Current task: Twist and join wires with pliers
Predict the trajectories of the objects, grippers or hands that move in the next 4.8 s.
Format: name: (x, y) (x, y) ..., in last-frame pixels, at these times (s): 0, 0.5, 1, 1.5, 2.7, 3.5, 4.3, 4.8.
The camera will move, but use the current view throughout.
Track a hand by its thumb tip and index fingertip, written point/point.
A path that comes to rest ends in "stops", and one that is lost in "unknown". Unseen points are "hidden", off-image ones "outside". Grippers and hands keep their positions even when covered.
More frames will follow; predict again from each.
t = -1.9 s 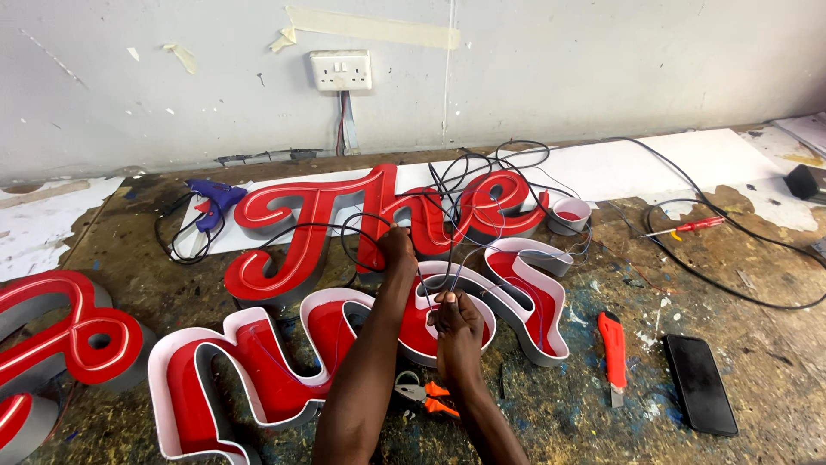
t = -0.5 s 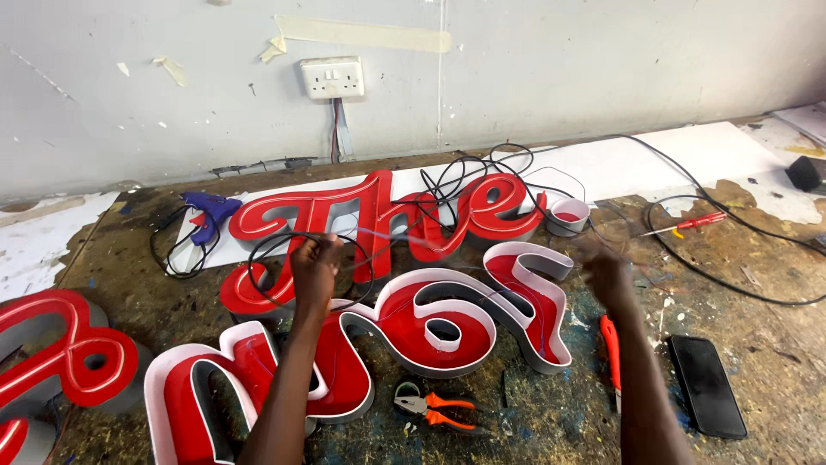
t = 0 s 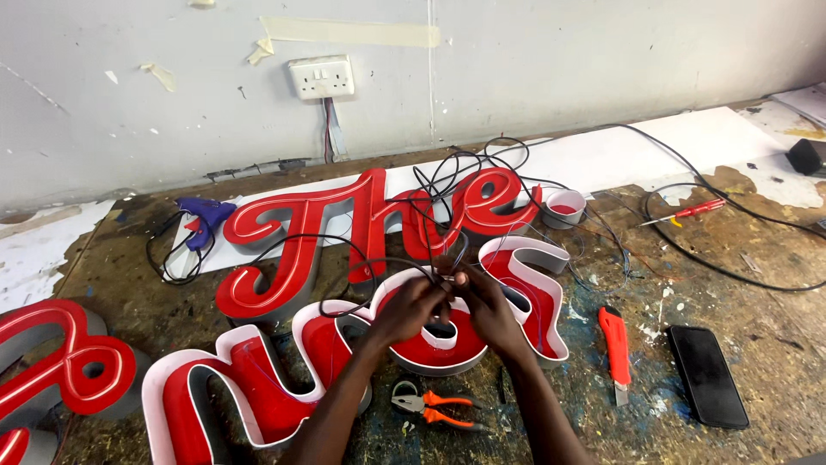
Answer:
black cable: (374, 261) (413, 243) (408, 229) (401, 235) (387, 243) (393, 251) (416, 254) (428, 226)
thin blue wire: (458, 256) (480, 266) (478, 257) (463, 244) (463, 255) (474, 269) (490, 278) (494, 255)
left hand: (452, 289)/(456, 304) (451, 253)/(462, 259) (440, 251)/(454, 263) (433, 257)/(448, 270) (425, 262)/(441, 276) (433, 273)/(450, 288) (454, 282)/(464, 301) (469, 263)/(468, 282)
right hand: (454, 268)/(433, 273) (504, 259)/(498, 246) (499, 240)/(495, 236) (475, 235)/(475, 237) (473, 225)/(470, 223) (483, 216)/(484, 219) (515, 228)/(510, 220) (524, 208)/(519, 201)

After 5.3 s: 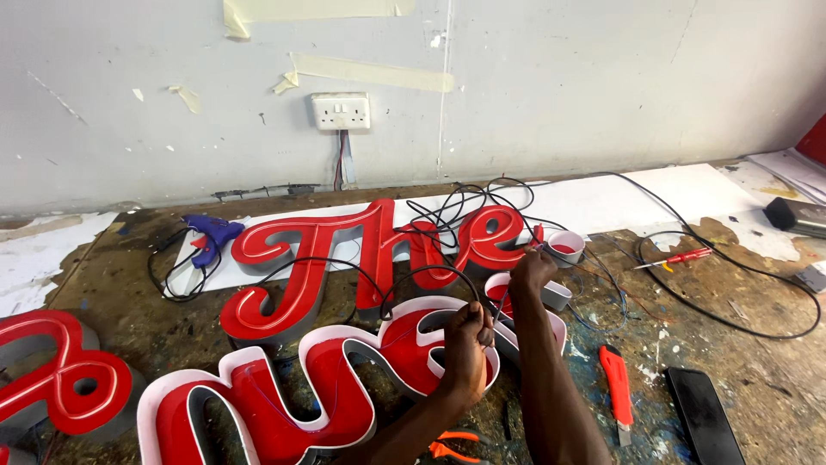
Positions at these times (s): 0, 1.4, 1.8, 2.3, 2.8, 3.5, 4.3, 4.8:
black cable: (441, 267) (444, 267) (441, 266) (426, 282) (407, 277) (383, 321) (372, 290) (322, 263)
thin blue wire: (503, 297) (505, 296) (505, 296) (499, 319) (491, 322) (515, 312) (529, 296) (476, 253)
left hand: (482, 307)/(484, 327) (483, 308)/(493, 333) (478, 311)/(487, 336) (466, 328)/(475, 356) (445, 350)/(439, 354) (484, 359)/(495, 345) (461, 298)/(459, 301) (266, 244)/(269, 255)
right hand: (529, 255)/(524, 243) (536, 260)/(526, 258) (536, 259)/(525, 255) (547, 259)/(540, 255) (558, 262)/(551, 264) (563, 258)/(561, 258) (626, 262)/(626, 265) (710, 253)/(725, 254)

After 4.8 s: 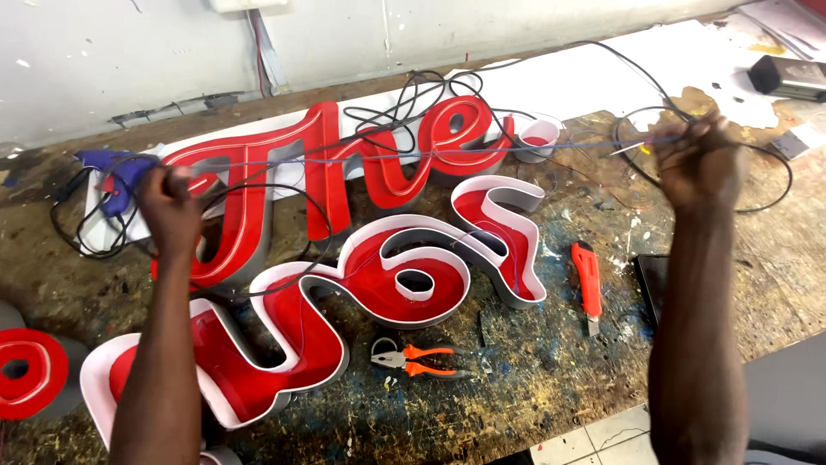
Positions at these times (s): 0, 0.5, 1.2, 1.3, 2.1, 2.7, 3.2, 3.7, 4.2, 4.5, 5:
black cable: (258, 186) (303, 198) (320, 237) (320, 240) (316, 216) (308, 217) (306, 211) (310, 217) (306, 213) (301, 210) (287, 208)
thin blue wire: (432, 154) (355, 208) (426, 238) (431, 235) (443, 212) (385, 234) (432, 229) (452, 219) (441, 230) (419, 229) (422, 234)
left hand: (180, 172)/(188, 184) (244, 189)/(247, 200) (409, 240)/(406, 248) (400, 243)/(399, 249) (368, 223)/(372, 230) (363, 225)/(367, 232) (355, 223)/(362, 227) (356, 223)/(361, 229) (349, 223)/(358, 231) (347, 223)/(356, 230) (328, 219)/(340, 231)
right hand: (695, 123)/(712, 123) (655, 147)/(661, 150) (447, 242)/(439, 240) (463, 231)/(457, 231) (533, 208)/(532, 195) (400, 255)/(390, 237) (499, 235)/(492, 235) (551, 202)/(553, 202) (549, 250)/(542, 220) (486, 254)/(474, 236) (497, 246)/(494, 233)

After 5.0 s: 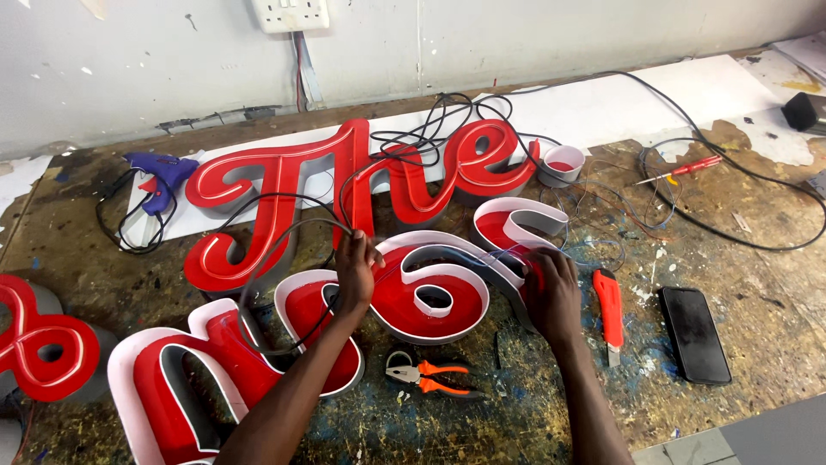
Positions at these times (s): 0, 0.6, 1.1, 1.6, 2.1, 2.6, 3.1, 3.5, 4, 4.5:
black cable: (323, 220) (281, 197) (286, 196) (339, 229) (351, 238) (349, 251) (357, 266) (367, 251) stops
thin blue wire: (452, 253) (428, 198) (451, 195) (498, 257) (509, 258) (508, 260) (505, 254) (505, 253) (503, 257) (507, 260)
left hand: (360, 233)/(372, 245) (326, 198)/(335, 206) (373, 200)/(351, 222) (493, 268)/(503, 244) (512, 258)/(511, 258) (510, 264)/(508, 261) (504, 250)/(504, 249) (510, 254)/(508, 255) (500, 267)/(503, 274) (498, 259)/(508, 258)
right hand: (526, 270)/(523, 256) (513, 275)/(511, 254) (498, 266)/(488, 252) (502, 262)/(501, 259) (513, 268)/(512, 263) (509, 268)/(509, 268) (521, 259)/(526, 257) (503, 272)/(505, 267) (511, 266)/(509, 262) (508, 267)/(507, 264)

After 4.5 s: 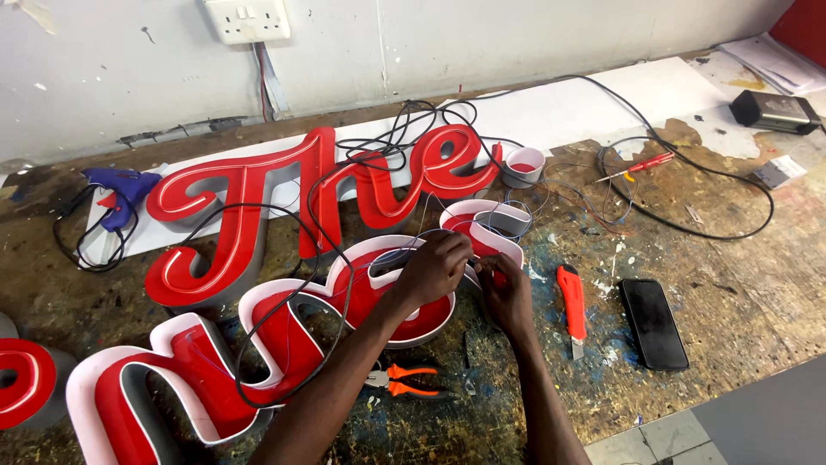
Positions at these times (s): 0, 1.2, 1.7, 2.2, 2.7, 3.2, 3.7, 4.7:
black cable: (336, 252) (332, 247) (334, 247) (337, 248) (337, 249) (320, 236) (319, 239) (309, 241)
thin blue wire: (474, 260) (463, 261) (487, 267) (472, 253) (477, 259) (463, 248) (454, 265) (440, 261)
left hand: (465, 259)/(475, 258) (447, 266)/(461, 258) (477, 270)/(482, 271) (470, 255)/(466, 252) (470, 248)/(467, 244) (452, 251)/(432, 202) (402, 312)/(412, 286) (362, 267)/(369, 264)
right hand: (475, 267)/(474, 264) (459, 293)/(456, 277) (494, 264)/(493, 262) (498, 273)/(494, 262) (494, 266)/(490, 264) (503, 264)/(514, 246) (453, 312)/(448, 305) (393, 391)/(377, 363)

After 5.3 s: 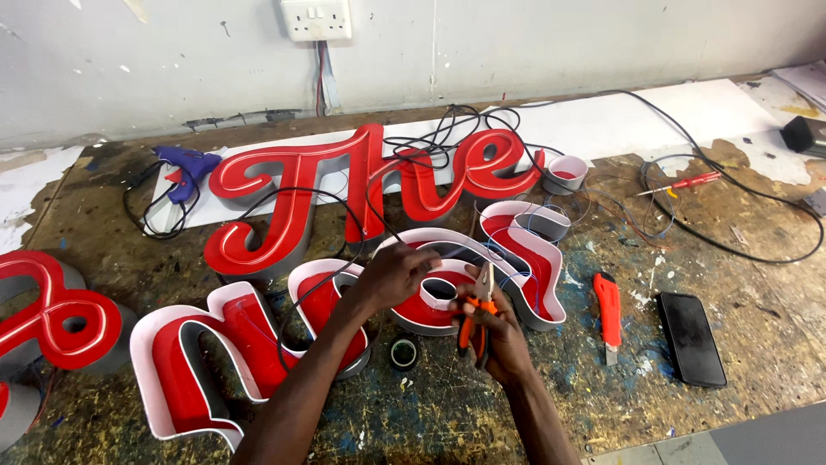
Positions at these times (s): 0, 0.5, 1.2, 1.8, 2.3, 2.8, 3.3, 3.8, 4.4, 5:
orange-handled pliers: (480, 307) (524, 288) (479, 289) (509, 253) (693, 134) (478, 317) (486, 294) (602, 214) (503, 250) (602, 226)
black cable: (355, 220) (347, 211) (344, 214) (337, 258) (351, 201) (426, 221) (426, 221) (452, 208) (449, 210) (439, 212)
thin blue wire: (471, 252) (449, 253) (459, 249) (419, 207) (510, 149) (439, 232) (433, 224) (476, 221) (464, 241) (484, 212)
left hand: (434, 265)/(440, 263) (385, 252)/(381, 256) (426, 253)/(431, 259) (312, 137)/(325, 146) (271, 149)/(280, 156) (359, 188)/(373, 194) (362, 186)/(375, 187) (412, 214)/(419, 211) (440, 225)/(449, 232) (377, 208)/(388, 212)
right hand: (465, 309)/(465, 271) (518, 278)/(518, 249) (455, 282)/(455, 276) (485, 261)/(485, 227) (671, 131)/(694, 126) (475, 324)/(460, 298) (483, 297)/(466, 279) (593, 221)/(590, 196) (482, 252)/(485, 243) (591, 218)/(599, 211)

